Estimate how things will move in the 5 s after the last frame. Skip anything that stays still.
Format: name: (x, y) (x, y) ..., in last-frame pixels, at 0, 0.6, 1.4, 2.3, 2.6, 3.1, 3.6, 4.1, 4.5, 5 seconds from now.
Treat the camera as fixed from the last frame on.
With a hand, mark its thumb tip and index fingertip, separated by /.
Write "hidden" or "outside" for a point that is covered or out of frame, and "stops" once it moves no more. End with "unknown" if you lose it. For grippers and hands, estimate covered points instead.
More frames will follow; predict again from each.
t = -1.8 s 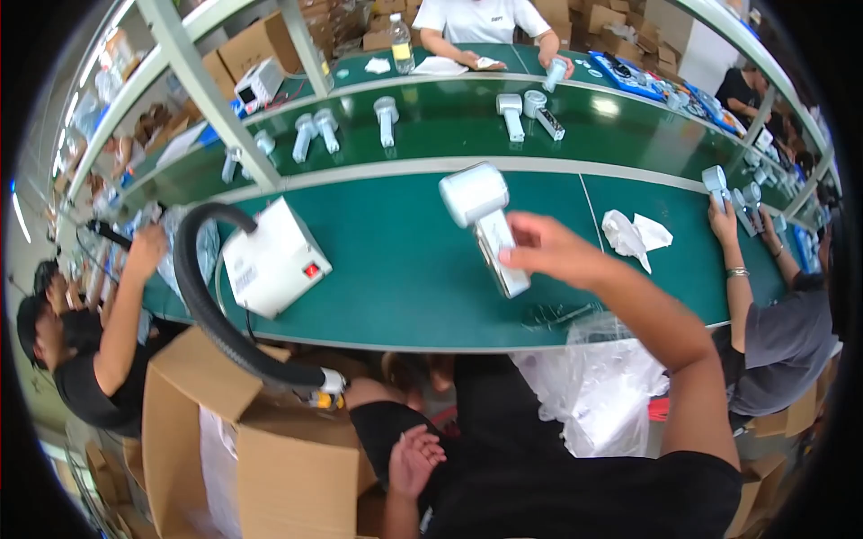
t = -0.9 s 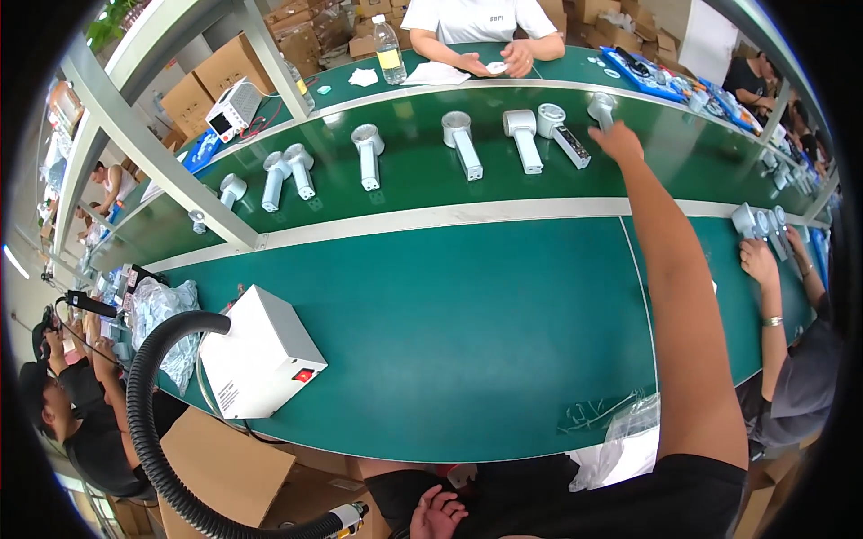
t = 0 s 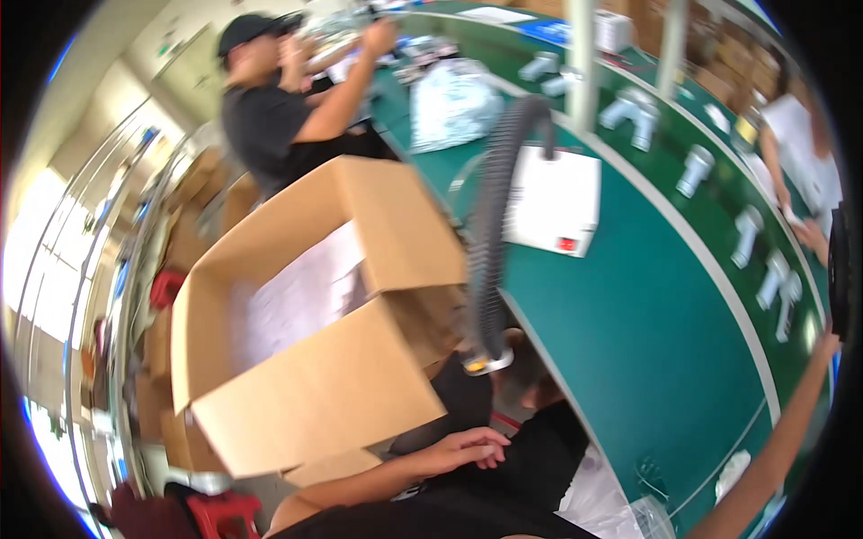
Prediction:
light blue handheld fan: (809, 409) hidden (539, 419) (593, 480) (564, 469) (509, 451) (483, 477) (461, 460) (476, 462) (783, 331)
left hand: (476, 456)/(493, 449) (219, 309)/(214, 302) (489, 407)/(489, 391) (495, 418)/(499, 381) (509, 469)/(531, 416) (508, 469)/(529, 397) (486, 440)/(500, 451) (479, 424)/(486, 451) (481, 414)/(506, 437) (472, 413)/(490, 425)

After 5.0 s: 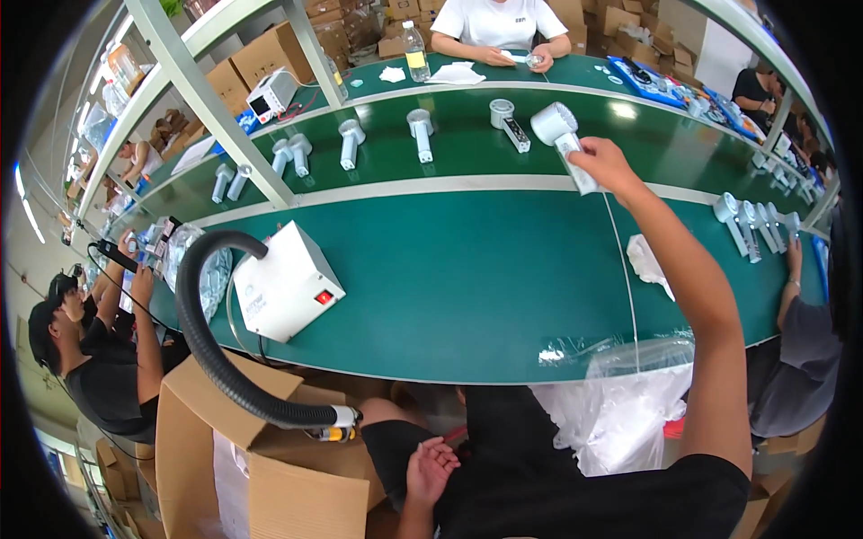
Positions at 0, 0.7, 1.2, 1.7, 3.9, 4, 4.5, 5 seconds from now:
light blue handheld fan: (564, 141) (499, 137) stops
light blue handheld fan: (510, 124) (510, 124) (510, 124) (510, 124) hidden (643, 156) (436, 414) (344, 397)
left hand: (419, 446)/(441, 440) (425, 448)/(443, 440) (422, 454)/(437, 446) (445, 472)/(453, 464) (191, 481)/(184, 476) (177, 393)/(174, 382) (366, 527)/(366, 510) (433, 494)/(417, 477)
right hand: (569, 159)/(571, 160) (562, 144)/(570, 132) (651, 242)/(655, 230) (563, 253)/(562, 234) (671, 141)/(649, 134) (633, 160)/(615, 150) (449, 451)/(449, 423) (363, 423)/(367, 406)

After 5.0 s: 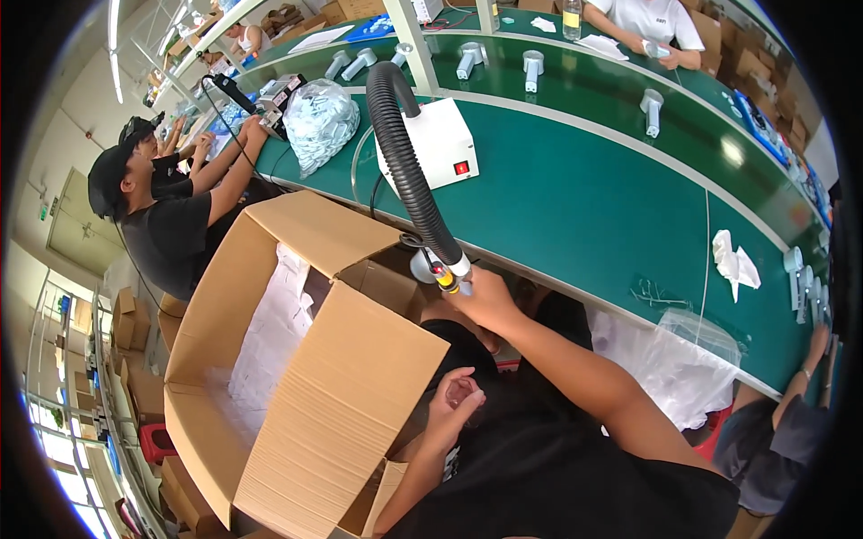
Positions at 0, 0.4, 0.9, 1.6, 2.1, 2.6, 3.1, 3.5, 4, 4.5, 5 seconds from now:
light blue handheld fan: (434, 269) (521, 289) (531, 301) (521, 305) (525, 356) (517, 391) (500, 382) (584, 289) (675, 130) (660, 126) (660, 126)
crumpled white tissue: (727, 261) (727, 261) (727, 261) (727, 261) (727, 261) (727, 261) (727, 261) (727, 261) (727, 257) (726, 253) (727, 128)
left hand: (479, 395)/(472, 372) (484, 314)/(477, 293) (481, 297)/(469, 276) (525, 338)/(516, 302) (457, 312)/(512, 310) (514, 356)/(534, 364) (505, 352)/(518, 357) (455, 354)/(482, 349) (462, 338)/(484, 334) (499, 333)/(508, 332) (469, 331)/(480, 326)
right hand: (449, 295)/(456, 283) (518, 319)/(521, 306) (527, 331)/(528, 318) (528, 341)/(521, 284) (545, 374)/(531, 359) (531, 401)/(551, 404) (512, 391)/(534, 388) (612, 315)/(612, 302) (674, 145)/(684, 148) (726, 258)/(733, 252) (730, 94)/(728, 105)

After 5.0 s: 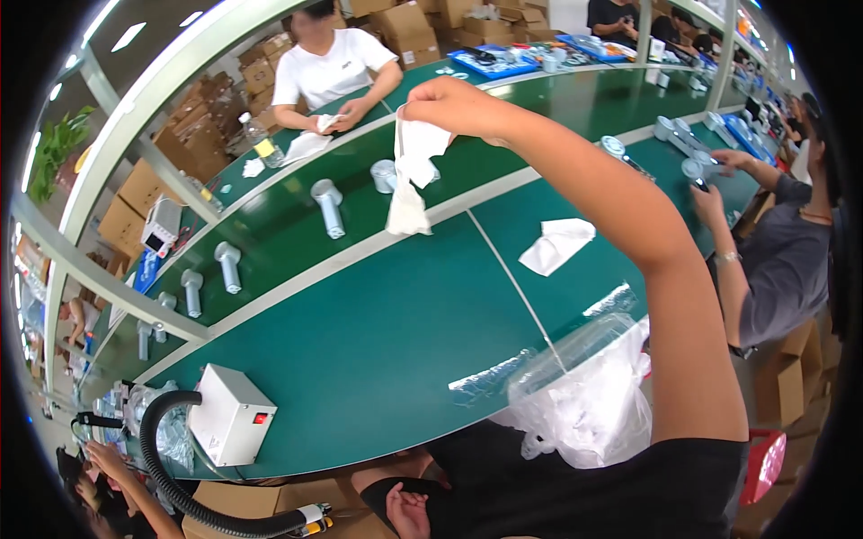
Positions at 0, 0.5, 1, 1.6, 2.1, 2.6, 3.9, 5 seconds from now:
crumpled white tissue: (413, 172) (342, 139) (348, 143) (324, 147) (340, 149) (345, 154) (354, 147) (360, 156)
right hand: (396, 117)/(406, 128) (346, 77)/(342, 83) (348, 100)/(348, 105) (324, 105)/(318, 112) (336, 107)/(337, 110) (335, 121)/(334, 119) (365, 133)/(367, 133) (450, 190)/(448, 181)

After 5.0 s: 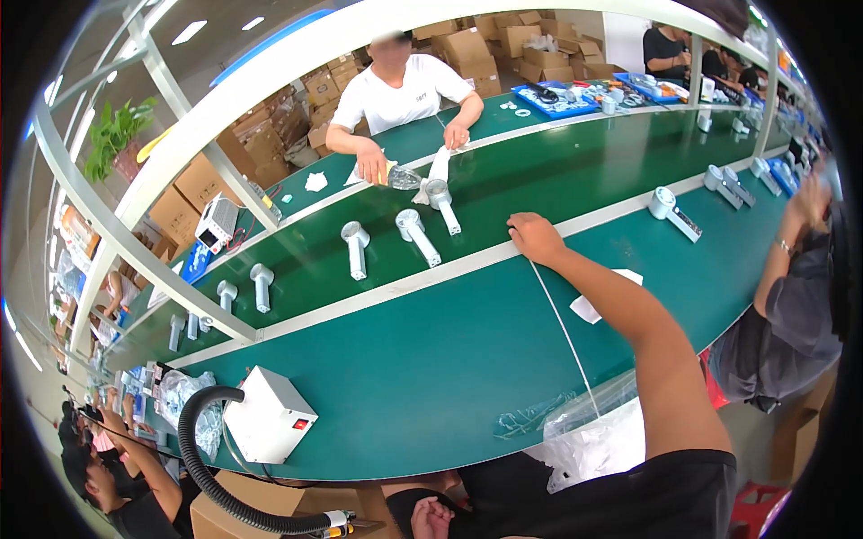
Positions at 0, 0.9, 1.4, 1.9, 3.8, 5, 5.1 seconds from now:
crumpled white tissue: (437, 174) (437, 174) (437, 174) (422, 188) (410, 505) (381, 456) (410, 420)
left hand: (419, 500)/(435, 499) (425, 510)/(438, 509) (434, 506)/(444, 502) (437, 503)/(447, 501) (399, 504)/(387, 462) (357, 514)/(392, 469) (364, 509)/(398, 465)
right hand: (515, 230)/(513, 221) (479, 197)/(481, 187) (422, 171)/(435, 163) (419, 177)/(430, 166) (397, 493)/(364, 456) (377, 460)/(377, 449) (391, 443)/(391, 435)

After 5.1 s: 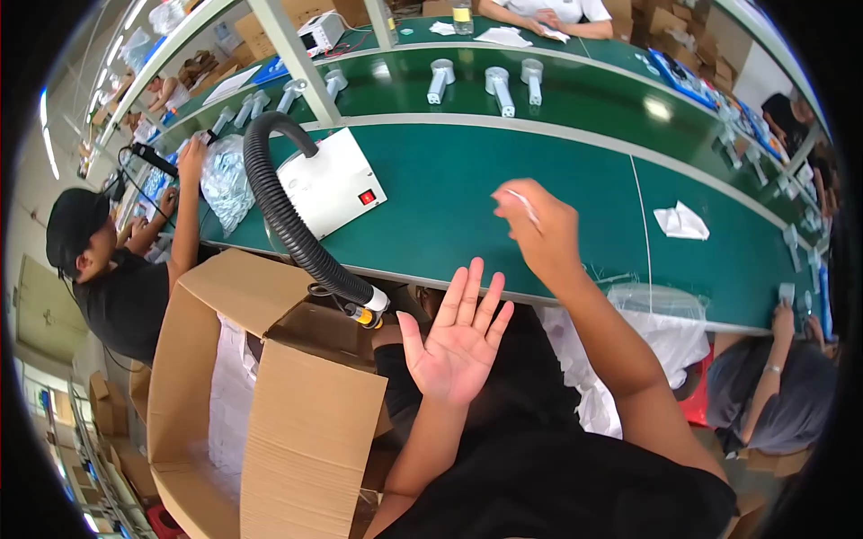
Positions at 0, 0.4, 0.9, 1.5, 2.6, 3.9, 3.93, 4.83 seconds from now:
crumpled white tissue: (523, 206) (507, 275) (485, 350) (445, 312) (511, 357) (446, 369) (450, 363) hidden
left hand: (407, 305)/(471, 263) (441, 303)/(481, 267) (419, 319)/(447, 266) (436, 298)/(417, 249) (536, 356)/(522, 298) (417, 332)/(456, 282) (427, 331)/(462, 287) (469, 357)/(499, 320)
right hand: (495, 219)/(494, 215) (461, 318)/(446, 299) (458, 397)/(439, 359) (453, 320)/(436, 256) (538, 293)/(503, 237) (452, 375)/(435, 336) (453, 367)/(435, 330) (467, 395)/(449, 360)

